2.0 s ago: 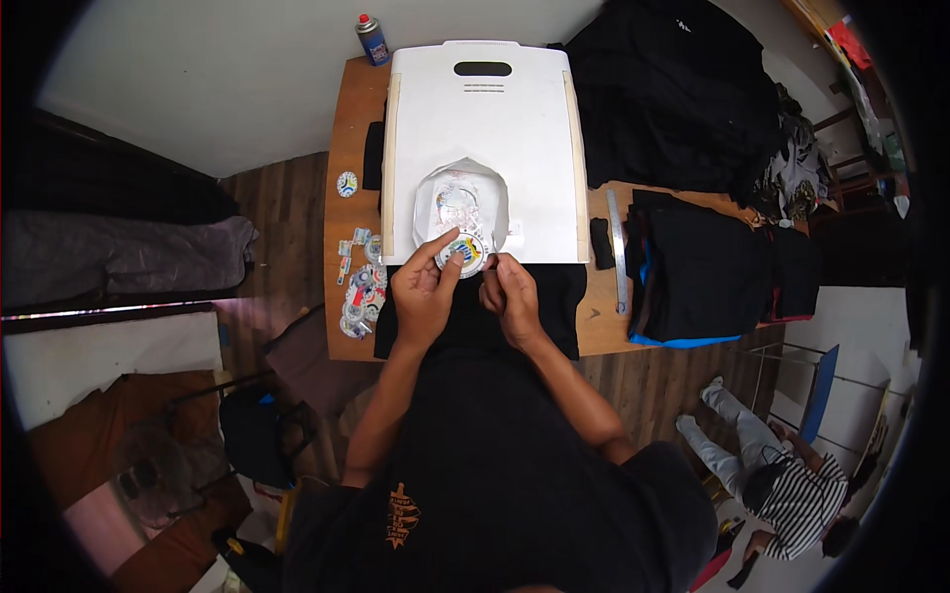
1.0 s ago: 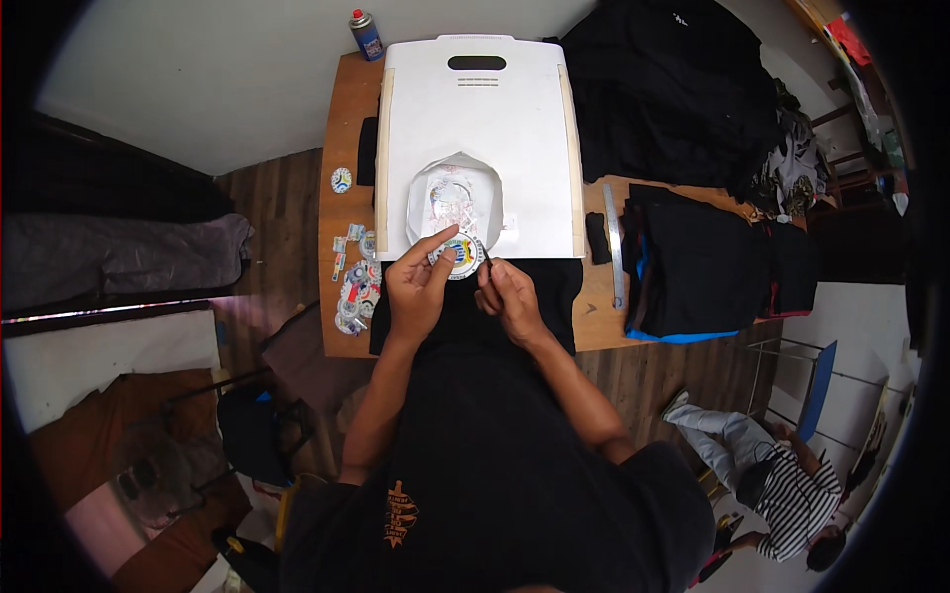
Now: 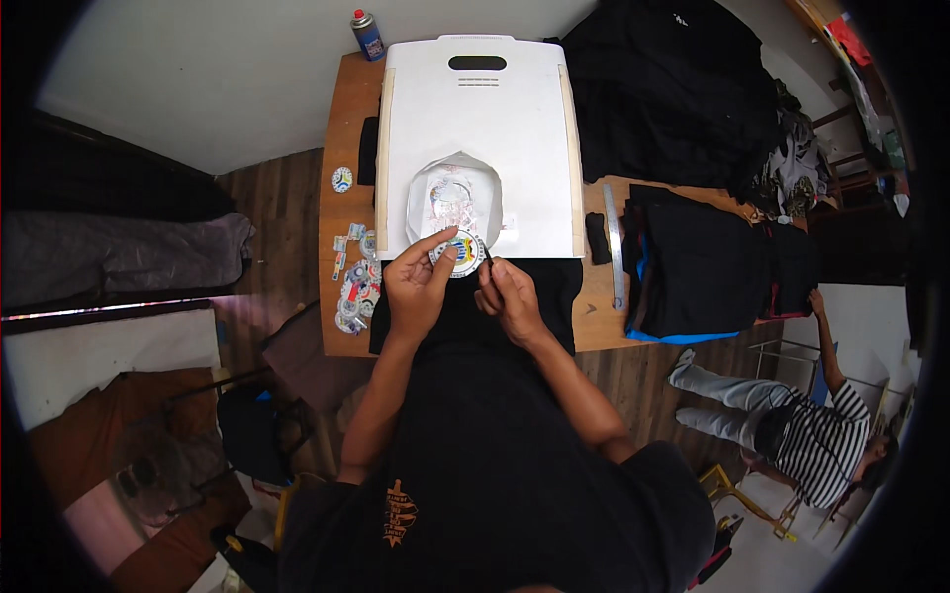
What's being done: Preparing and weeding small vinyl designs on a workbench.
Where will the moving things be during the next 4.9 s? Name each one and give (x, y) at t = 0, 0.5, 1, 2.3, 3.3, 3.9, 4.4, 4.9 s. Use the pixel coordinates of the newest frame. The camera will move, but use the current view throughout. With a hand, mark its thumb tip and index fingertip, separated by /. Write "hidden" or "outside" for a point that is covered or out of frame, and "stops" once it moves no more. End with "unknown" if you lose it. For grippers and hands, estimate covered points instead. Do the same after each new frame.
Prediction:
small dark thread snips: (490, 262) (490, 262) (491, 261) (494, 259) (494, 256) (511, 257) stops
left hand: (449, 246)/(448, 221) (451, 247)/(451, 222) (452, 246)/(452, 222) (451, 245)/(451, 222) (435, 242)/(437, 218) (456, 256)/(453, 240) (454, 251)/(449, 231) (449, 247)/(448, 222)
right hand: (493, 259)/(475, 280) (495, 258)/(477, 280) (495, 258)/(477, 280) (498, 258)/(481, 280) (491, 259)/(477, 265) (473, 255)/(479, 250) (476, 255)/(482, 253) (514, 245)/(483, 255)

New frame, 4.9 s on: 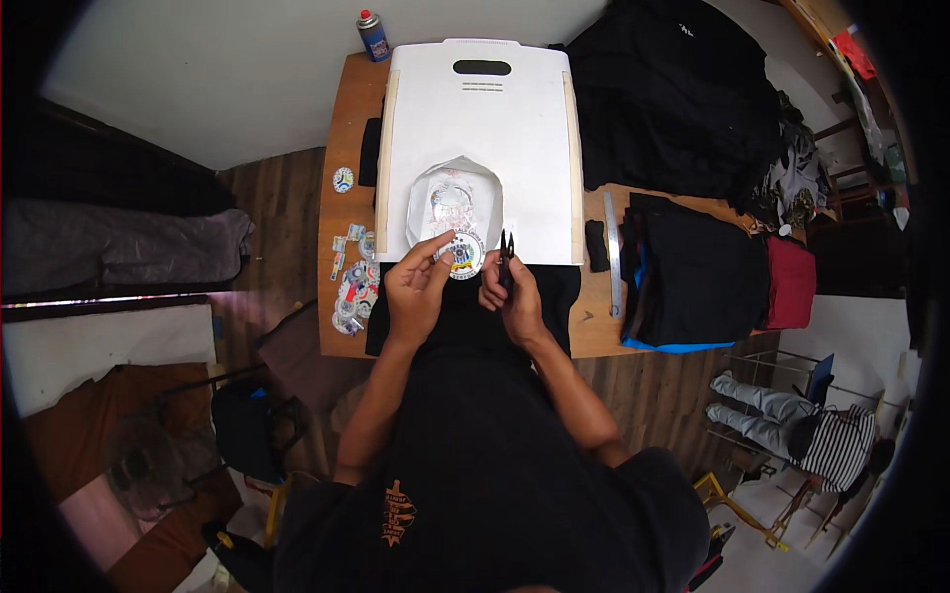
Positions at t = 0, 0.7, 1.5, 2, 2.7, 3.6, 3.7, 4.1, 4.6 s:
small dark thread snips: (506, 261) (492, 264) (490, 265) (489, 266) hidden (488, 266) stops
right hand: (512, 250)/(481, 260) (498, 263)/(475, 282) unknown

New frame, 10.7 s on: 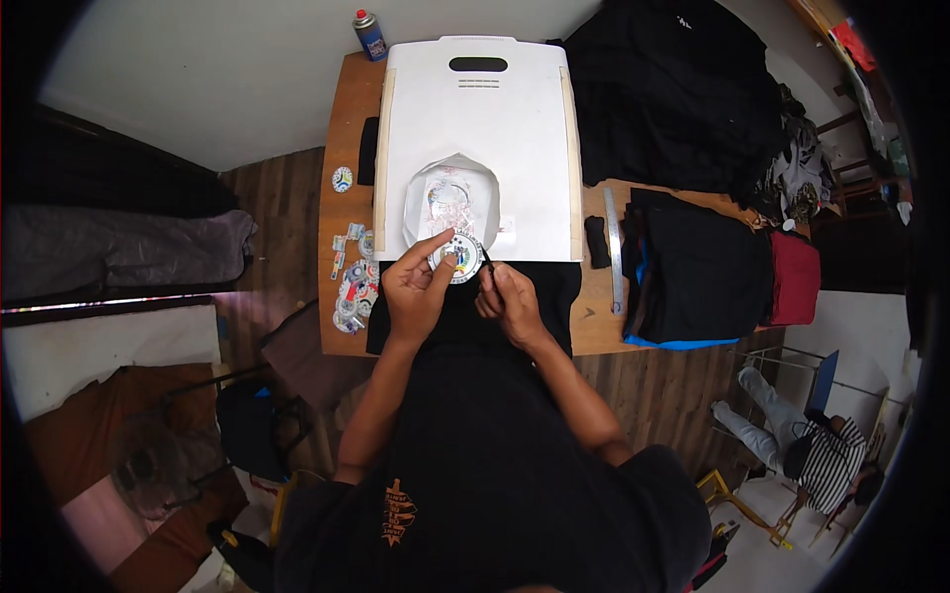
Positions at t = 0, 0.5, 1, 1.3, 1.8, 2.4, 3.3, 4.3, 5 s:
small dark thread snips: hidden hidden (489, 267) (490, 266) (488, 267) (489, 266) (490, 266) (512, 240) (509, 247)

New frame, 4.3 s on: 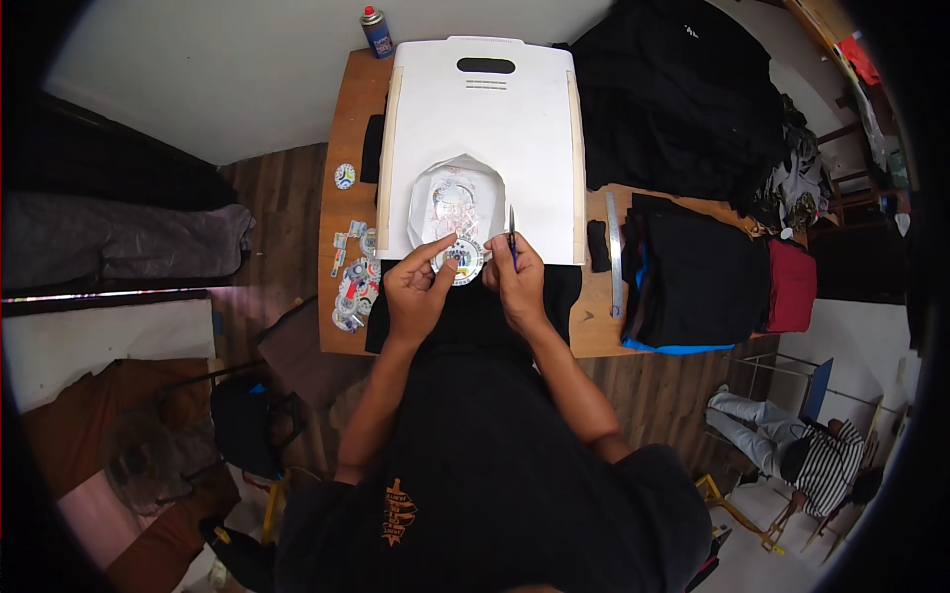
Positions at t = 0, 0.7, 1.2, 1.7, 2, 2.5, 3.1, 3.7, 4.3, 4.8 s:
small dark thread snips: (512, 242) (510, 248) (491, 266) (488, 267) (488, 267) (488, 267) (494, 263) (499, 260) (489, 263) (488, 265)
right hand: (490, 234)/(479, 240) (486, 237)/(478, 242) (496, 263)/(476, 279) (493, 265)/(477, 288) (493, 265)/(477, 288) (493, 263)/(478, 287) (497, 261)/(481, 282) (503, 257)/(479, 270) (494, 263)/(474, 281) (494, 264)/(473, 283)

